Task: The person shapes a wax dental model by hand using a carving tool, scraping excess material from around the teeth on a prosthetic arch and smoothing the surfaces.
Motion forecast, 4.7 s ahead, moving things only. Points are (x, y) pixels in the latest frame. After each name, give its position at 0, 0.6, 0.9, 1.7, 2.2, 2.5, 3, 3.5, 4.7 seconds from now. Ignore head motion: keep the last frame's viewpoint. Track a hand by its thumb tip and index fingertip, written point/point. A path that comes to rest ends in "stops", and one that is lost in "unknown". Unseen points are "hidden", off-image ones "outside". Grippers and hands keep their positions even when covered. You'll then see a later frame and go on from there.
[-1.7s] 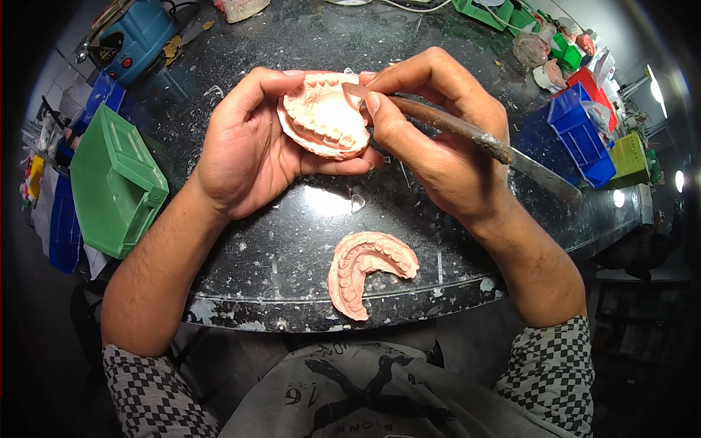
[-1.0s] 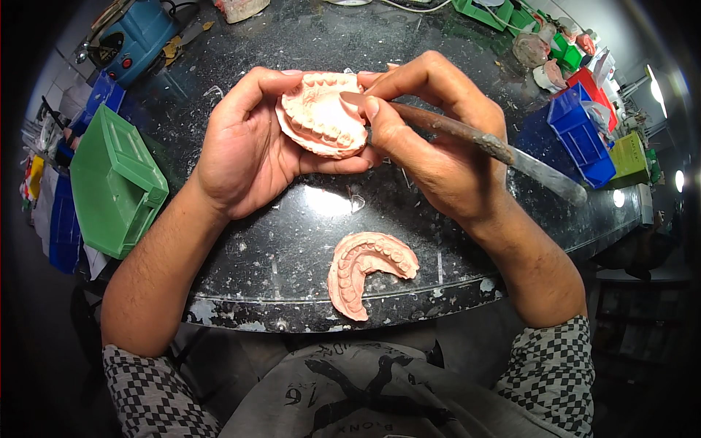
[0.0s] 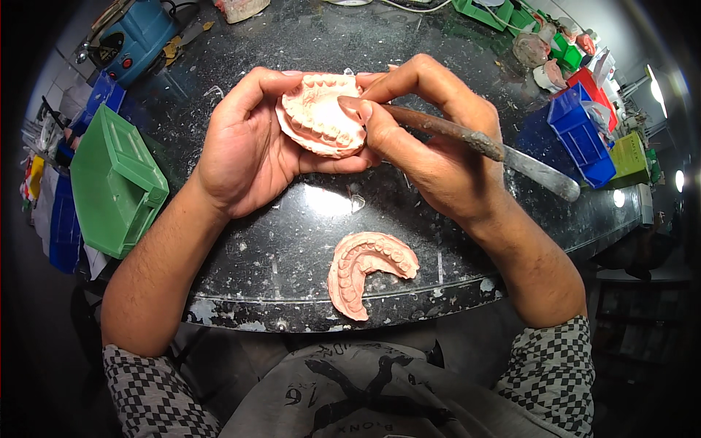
pink upper dental arch model: (322, 114) (322, 115) (321, 114) (323, 111) (311, 97) (314, 101) stops
wooden-handled wax carving knife: (459, 132) (460, 130) (456, 128) (458, 114) (427, 144) (427, 142) (431, 149) stops
left hand: (284, 69)/(360, 80) (285, 73)/(361, 86) (286, 72)/(365, 83) (276, 78)/(364, 87) (279, 54)/(353, 82) (283, 57)/(353, 88) stops
right hand: (363, 113)/(371, 102) (366, 108)/(382, 101) (359, 108)/(378, 103) (377, 87)/(384, 68) (356, 125)/(362, 106) (361, 122)/(357, 96) (364, 123)/(366, 102) (358, 128)/(378, 114) (356, 129)/(363, 108)

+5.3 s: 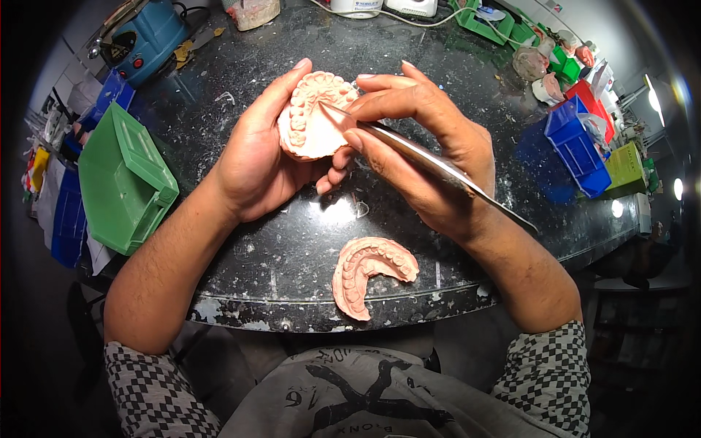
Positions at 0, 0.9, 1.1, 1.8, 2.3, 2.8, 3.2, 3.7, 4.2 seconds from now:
pink upper dental arch model: (318, 115) (309, 126) (310, 131) (311, 134) (310, 134) (307, 128) (304, 107) (323, 96) (337, 87)
wooden-handled wax carving knife: (429, 161) (427, 185) (420, 207) (419, 202) (424, 204) (428, 201) (455, 144) (466, 122) (475, 126)
left hand: (297, 67)/(359, 108) (298, 63)/(346, 116) (300, 66)/(344, 112) (309, 71)/(353, 113) (307, 68)/(357, 110) (303, 66)/(352, 110) (286, 56)/(346, 106) (280, 65)/(354, 80) (302, 66)/(351, 68)
right hand: (361, 141)/(362, 117) (360, 168)/(358, 145) (348, 191)/(346, 174) (354, 185)/(348, 169) (356, 179)/(355, 170) (356, 177)/(352, 165) (383, 132)/(391, 93) (408, 96)/(408, 72) (421, 91)/(419, 62)

